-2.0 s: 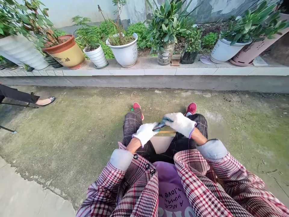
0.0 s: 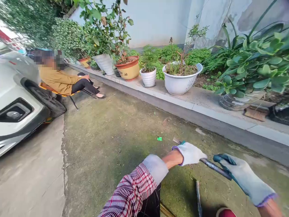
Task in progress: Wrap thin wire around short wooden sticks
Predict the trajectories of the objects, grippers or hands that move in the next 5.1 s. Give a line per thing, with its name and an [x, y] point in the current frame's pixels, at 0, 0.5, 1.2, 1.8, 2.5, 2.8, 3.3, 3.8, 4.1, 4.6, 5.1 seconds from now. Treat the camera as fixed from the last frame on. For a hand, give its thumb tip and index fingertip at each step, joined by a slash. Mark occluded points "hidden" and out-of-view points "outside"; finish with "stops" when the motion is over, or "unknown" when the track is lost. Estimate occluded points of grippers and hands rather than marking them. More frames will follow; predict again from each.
wire-wrapped wooden stick: [200, 159] [194, 153] [191, 150] [203, 155] [191, 148] [206, 154] [201, 161] [191, 151] [201, 161] [196, 146] hidden
wire-wrapped wooden stick: [199, 198] [201, 197] [198, 196] [213, 187] [216, 174] [218, 169] [202, 180] [207, 175] [210, 173] [209, 175] [220, 181]
left hand: [200, 160]/[200, 162] [196, 155]/[197, 156] [194, 153]/[195, 154] [210, 162]/[209, 163] [195, 151]/[196, 151] [208, 156]/[209, 154] [201, 163]/[203, 163] [196, 154]/[197, 155] [202, 164]/[204, 165] [200, 151]/[200, 151] unknown
right hand: [219, 159]/[217, 159] [214, 163]/[210, 163] [210, 168]/[206, 168] [226, 154]/[221, 159] [210, 167]/[206, 168] [225, 165]/[223, 166] [226, 168]/[220, 165] [209, 166]/[207, 167] [223, 168]/[219, 166] [208, 164]/[204, 162] [223, 168]/[216, 167]

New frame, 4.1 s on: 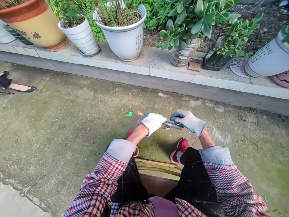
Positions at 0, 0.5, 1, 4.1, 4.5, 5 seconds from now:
wire-wrapped wooden stick: [160, 121] [154, 110] hidden [146, 115] [148, 114] [135, 107]
wire-wrapped wooden stick: [166, 127] [165, 129] [173, 130] [166, 130] [163, 133] [167, 122]
left hand: [161, 123]/[162, 123] [158, 113]/[158, 113] unknown
right hand: [174, 120]/[171, 120] [163, 121]/[161, 121] [174, 119]/[170, 120] [158, 109]/[156, 107] [167, 106]/[166, 105] [164, 128]/[162, 127]

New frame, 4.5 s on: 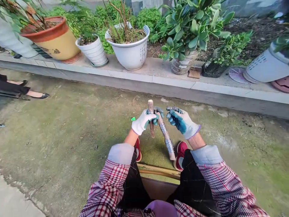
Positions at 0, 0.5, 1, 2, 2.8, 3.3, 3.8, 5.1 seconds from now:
wire-wrapped wooden stick: [151, 118] [140, 111] [144, 120] [151, 120] [146, 123] [145, 124] [152, 130] [135, 130]
wire-wrapped wooden stick: [166, 136] [169, 125] [176, 115] [170, 119] [168, 122] [168, 121] [169, 121] [170, 119]
left hand: [158, 117]/[160, 113] [145, 103]/[143, 103] [152, 111]/[152, 109] [161, 121]/[159, 119] [157, 119]/[154, 119] [157, 120]/[154, 119] [162, 126]/[159, 122] [145, 122]/[142, 122]
right hand: [169, 111]/[168, 110] [167, 131]/[165, 130] [174, 120]/[174, 116] [173, 126]/[171, 121] [171, 130]/[167, 120] [170, 130]/[166, 121] [173, 130]/[168, 119] [170, 124]/[170, 125]

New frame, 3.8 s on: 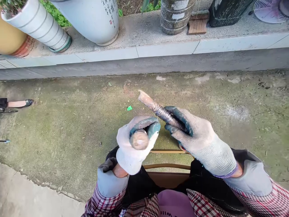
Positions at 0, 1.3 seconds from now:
wire-wrapped wooden stick: [140, 137] [120, 136]
left hand: [154, 127]/[149, 122] [130, 124]/[128, 122]
right hand: [172, 128]/[164, 112] [166, 120]/[167, 119]

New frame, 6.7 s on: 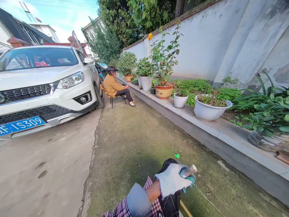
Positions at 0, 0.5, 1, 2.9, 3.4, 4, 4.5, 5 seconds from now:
wire-wrapped wooden stick: [181, 176] [190, 200] [191, 194] hidden [183, 211] [198, 209] [200, 215] [211, 215]
wire-wrapped wooden stick: hidden hidden [207, 208] [208, 216] outside hidden hidden hidden
left hand: [191, 184]/[189, 186] [212, 211]/[210, 211] [199, 181]/[200, 181] unknown

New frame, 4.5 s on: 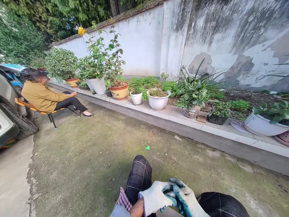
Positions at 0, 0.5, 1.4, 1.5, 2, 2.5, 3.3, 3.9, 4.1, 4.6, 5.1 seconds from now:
wire-wrapped wooden stick: [163, 194] [170, 187] [166, 196] [165, 196] [168, 181] [162, 184] [170, 139] [172, 139] [169, 142] [172, 135] [172, 135]
wire-wrapped wooden stick: hidden hidden hidden hidden hidden hidden [174, 169] [171, 156] [172, 159] [170, 151] [171, 152]
left hand: [183, 206]/[182, 196] [172, 200]/[175, 193] [171, 190]/[172, 202] [171, 187]/[170, 196] [176, 183]/[170, 180] [169, 189]/[170, 186] [173, 142]/[175, 140] [175, 142]/[177, 140] [171, 144]/[173, 145] [176, 138]/[176, 137] [177, 137]/[176, 135]
right hand: [174, 185]/[168, 182] [187, 175]/[186, 181] [173, 183]/[174, 196] [173, 184]/[175, 195] [174, 178]/[174, 183] [182, 170]/[180, 171] [177, 147]/[176, 149] [181, 146]/[179, 147] [181, 147]/[179, 148] [180, 140]/[179, 143] [181, 140]/[180, 142]

